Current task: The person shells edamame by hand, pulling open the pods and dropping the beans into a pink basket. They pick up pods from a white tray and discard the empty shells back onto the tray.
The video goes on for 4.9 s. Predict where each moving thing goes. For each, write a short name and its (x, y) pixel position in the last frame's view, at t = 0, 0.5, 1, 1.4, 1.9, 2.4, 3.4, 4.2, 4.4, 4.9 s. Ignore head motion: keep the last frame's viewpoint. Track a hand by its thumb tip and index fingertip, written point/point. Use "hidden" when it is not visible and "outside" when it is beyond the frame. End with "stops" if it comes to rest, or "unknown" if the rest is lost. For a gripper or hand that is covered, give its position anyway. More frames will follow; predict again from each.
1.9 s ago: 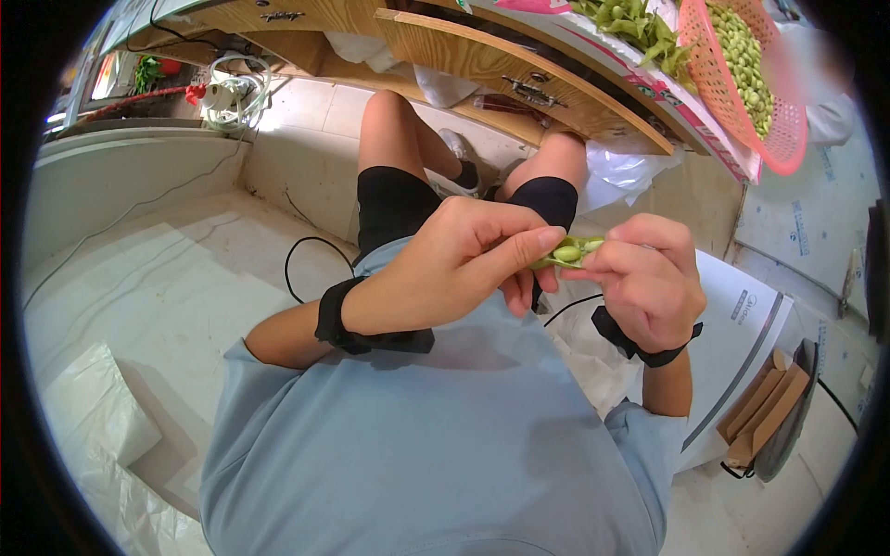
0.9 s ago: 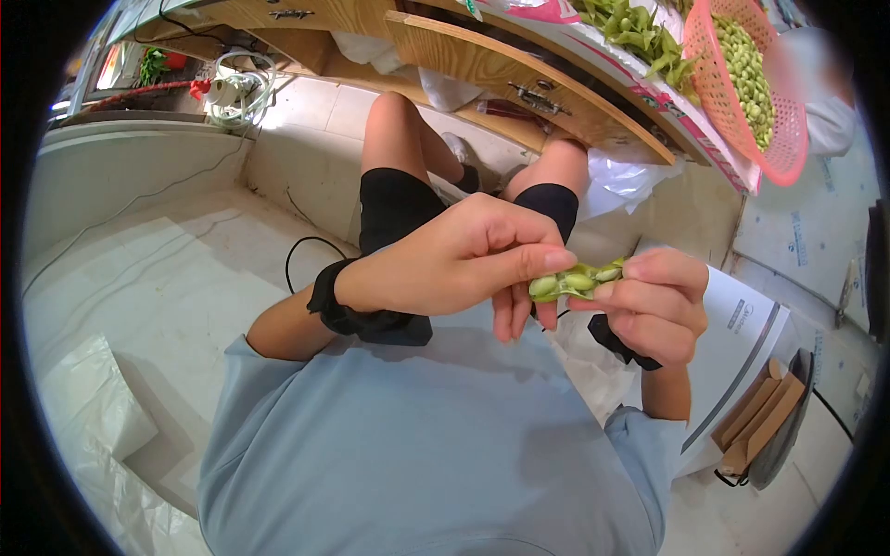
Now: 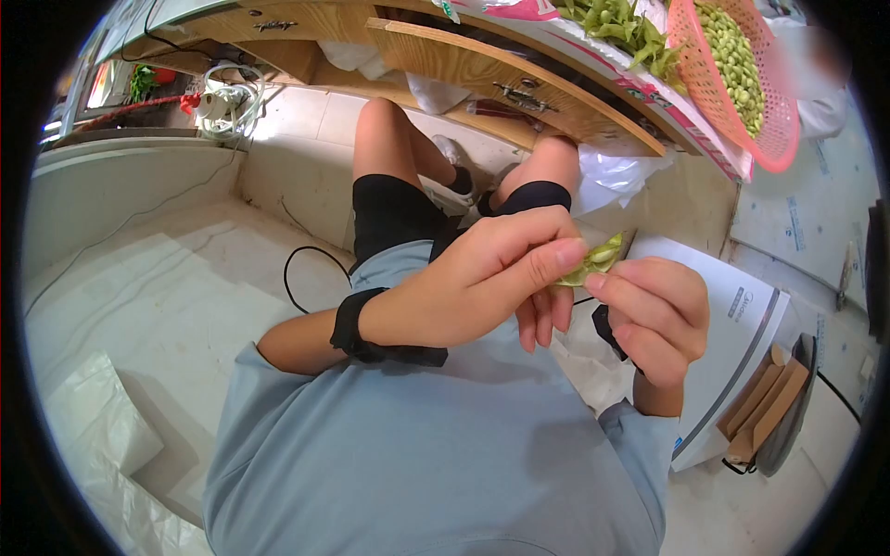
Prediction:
green edamame pod: (595, 260) (578, 255) (581, 233) (623, 228) (575, 219) (567, 246) (578, 244) (540, 265) (529, 275) (572, 274)
handful of shelled edamame beans: hidden hidden hidden (557, 262) hidden hidden hidden (479, 248) hidden hidden
left hand: (570, 245)/(574, 276) (554, 208)/(570, 262) (563, 194)/(569, 226) (613, 196)/(616, 221) (563, 179)/(590, 234) (524, 271)/(518, 278) (518, 298)/(525, 292) (497, 232)/(506, 248) (517, 253)/(524, 274) (544, 299)/(549, 285)
right hand: (598, 309)/(632, 320) (596, 289)/(649, 318) (587, 284)/(615, 303) (622, 301)/(635, 330) (607, 232)/(617, 220) (562, 247)/(572, 246) (580, 251)/(596, 250) (560, 273)/(568, 252) (552, 286)/(548, 264) (554, 291)/(603, 249)

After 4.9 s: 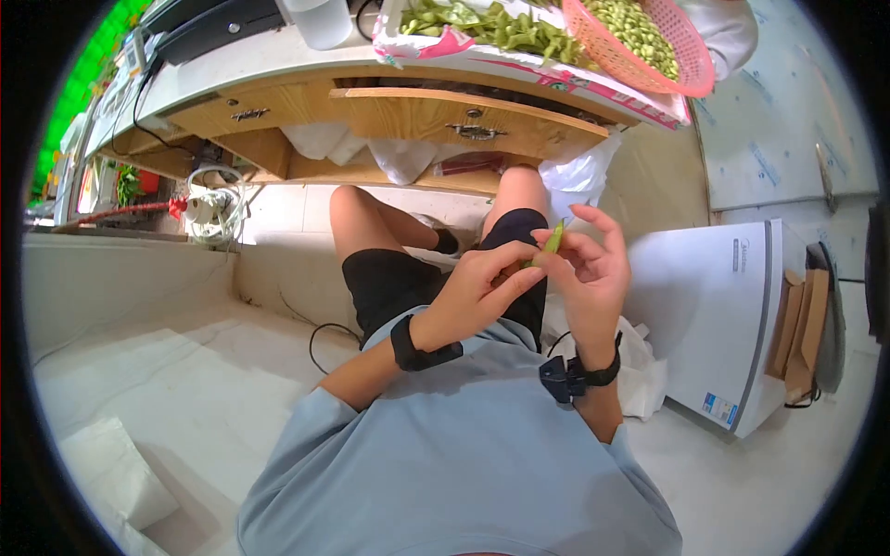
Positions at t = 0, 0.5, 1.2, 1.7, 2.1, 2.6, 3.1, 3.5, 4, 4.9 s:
green edamame pod: (553, 240) (542, 251) (537, 249) (530, 253) (533, 250) (537, 263) (525, 242) (529, 240) (524, 232) (526, 248)
left hand: (537, 273)/(538, 262) (515, 255)/(524, 280) (532, 264)/(532, 249) (517, 256)/(524, 248) (525, 259)/(521, 251) (529, 256)/(529, 260) (514, 232)/(526, 251) stops
right hand: (541, 255)/(572, 210) (556, 252)/(569, 220) (550, 250)/(545, 233) (537, 257)/(537, 227) (530, 260)/(533, 228) (564, 237)/(537, 237) (518, 285)/(515, 271) (504, 299)/(519, 283) (533, 255)/(542, 239) (544, 251)/(541, 244)

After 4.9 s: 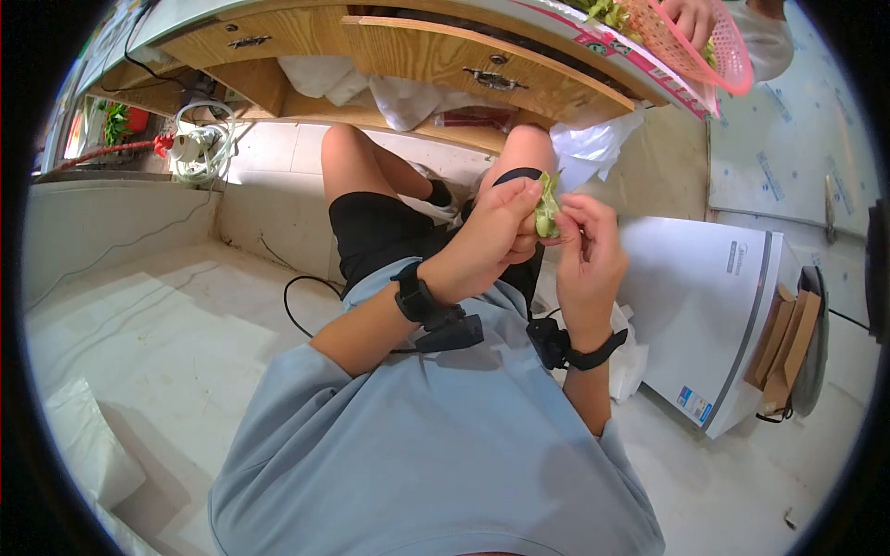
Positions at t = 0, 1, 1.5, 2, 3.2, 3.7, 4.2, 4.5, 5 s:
green edamame pod: (547, 207) (556, 219) (557, 219) (555, 223) (563, 226) (557, 220) stops
single shelled edamame bean: (544, 225) (548, 242) (549, 243) (547, 247) (619, 281) (683, 272) (680, 266) (687, 264) (686, 259)
left hand: (537, 182)/(542, 205) (550, 198)/(544, 221) (551, 196)/(549, 221) (549, 207)/(542, 226) (559, 216)/(571, 229) (556, 218)/(567, 225) (556, 215)/(570, 226) stops
right hand: (566, 214)/(563, 205) (555, 254)/(562, 229) (552, 254)/(562, 234) (551, 256)/(563, 234) (604, 294)/(622, 273) (703, 281)/(665, 258) (695, 273)/(650, 275) (725, 278)/(663, 271) (725, 280)/(657, 256)

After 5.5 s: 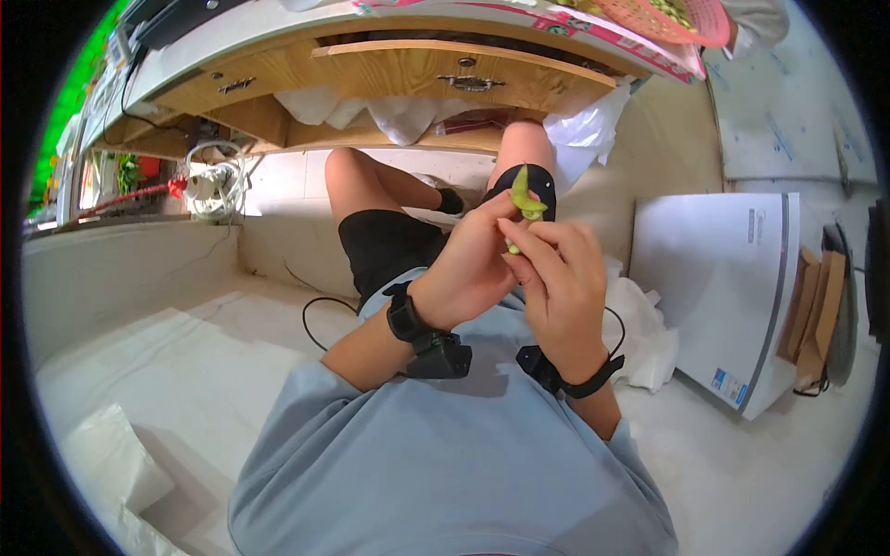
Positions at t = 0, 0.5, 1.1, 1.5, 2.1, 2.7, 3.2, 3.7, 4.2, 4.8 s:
green edamame pod: (524, 196) (517, 197) (532, 156) outside hidden hidden hidden hidden hidden hidden
green edamame pod: hidden hidden hidden hidden hidden hidden hidden (435, 8) (536, 83) (553, 78)
handful of shelled edamame beans: hidden (502, 247) (483, 205) (401, 129) hidden hidden hidden hidden hidden hidden
left hand: (520, 191)/(538, 199) (517, 196)/(521, 213) (501, 168)/(509, 181) (419, 76)/(438, 70) (367, 56)/(381, 45) unknown
right hand: (508, 257)/(513, 231) (524, 256)/(529, 234) (544, 178)/(551, 151) outside outside outside outside (426, 28)/(428, 1) (545, 97)/(566, 78) (588, 97)/(586, 69)

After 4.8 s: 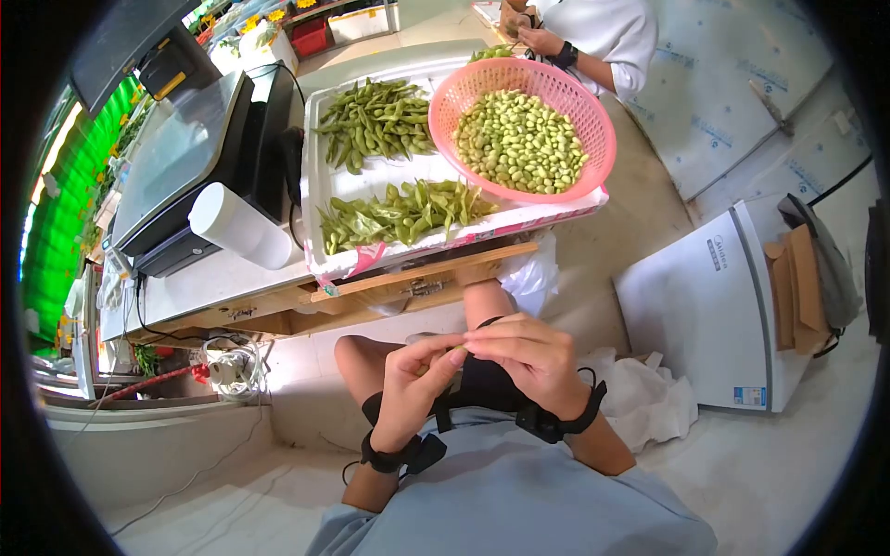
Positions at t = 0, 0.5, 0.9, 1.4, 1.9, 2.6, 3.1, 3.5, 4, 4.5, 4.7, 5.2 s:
green edamame pod: (463, 346) (485, 367) (497, 392) (509, 421) (506, 430) (511, 437) (513, 434) (511, 416) (505, 393) (505, 383) (504, 378) (489, 369)
left hand: (462, 356)/(466, 339) (488, 378)/(490, 367) (493, 401)/(501, 389) (498, 436)/(502, 416) (497, 440)/(500, 430) (500, 441)/(505, 432) (503, 438)/(513, 426) (504, 421)/(514, 408) (505, 404)/(504, 403) (498, 390)/(506, 398) (496, 386)/(506, 392) (484, 375)/(499, 370)
right hand: (488, 351)/(477, 344) (494, 369)/(495, 354) (497, 397)/(514, 377) (516, 421)/(525, 412) (512, 436)/(523, 429) (516, 441)/(529, 434) (513, 435)/(524, 435) (513, 417)/(522, 413) (522, 390)/(523, 392) (522, 383)/(517, 386) (520, 374)/(524, 380) (489, 383)/(531, 388)

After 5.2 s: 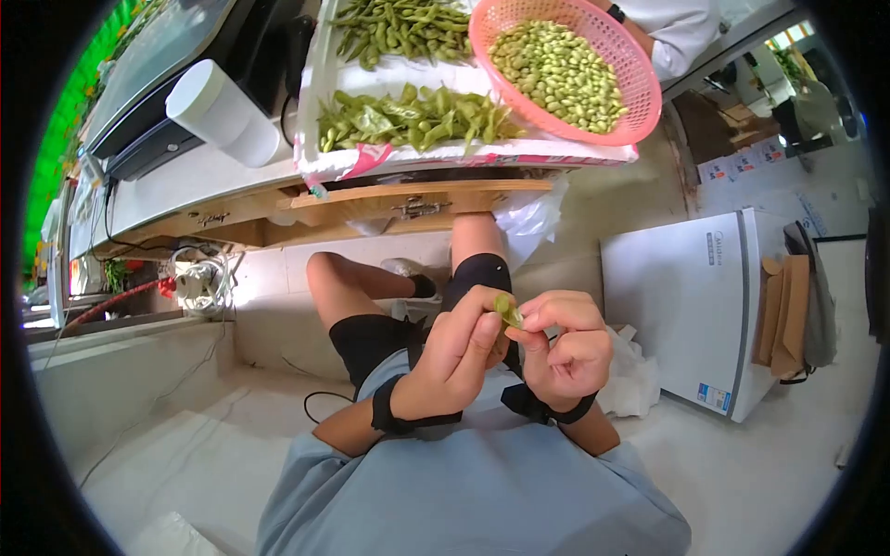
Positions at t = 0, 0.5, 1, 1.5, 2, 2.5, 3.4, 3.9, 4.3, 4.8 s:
green edamame pod: (508, 313) (502, 316) (520, 308) (487, 303) (489, 302) (495, 296) (504, 283) (518, 282) (534, 274) (532, 278)
left hand: (500, 318)/(515, 315) (490, 303)/(510, 327) (495, 315)/(516, 326) (497, 302)/(504, 326) (498, 298)/(498, 331) (500, 290)/(499, 327) (505, 268)/(526, 310) (521, 291)/(522, 323) (511, 287)/(504, 315) (508, 288)/(529, 288)
right hand: (507, 329)/(556, 343) (513, 328)/(564, 319) (520, 313)/(541, 290) (522, 307)/(533, 292) (530, 303)/(550, 289) (527, 299)/(563, 289) (512, 298)/(560, 304) (545, 287)/(589, 284) (564, 282)/(605, 279) (551, 292)/(599, 305)

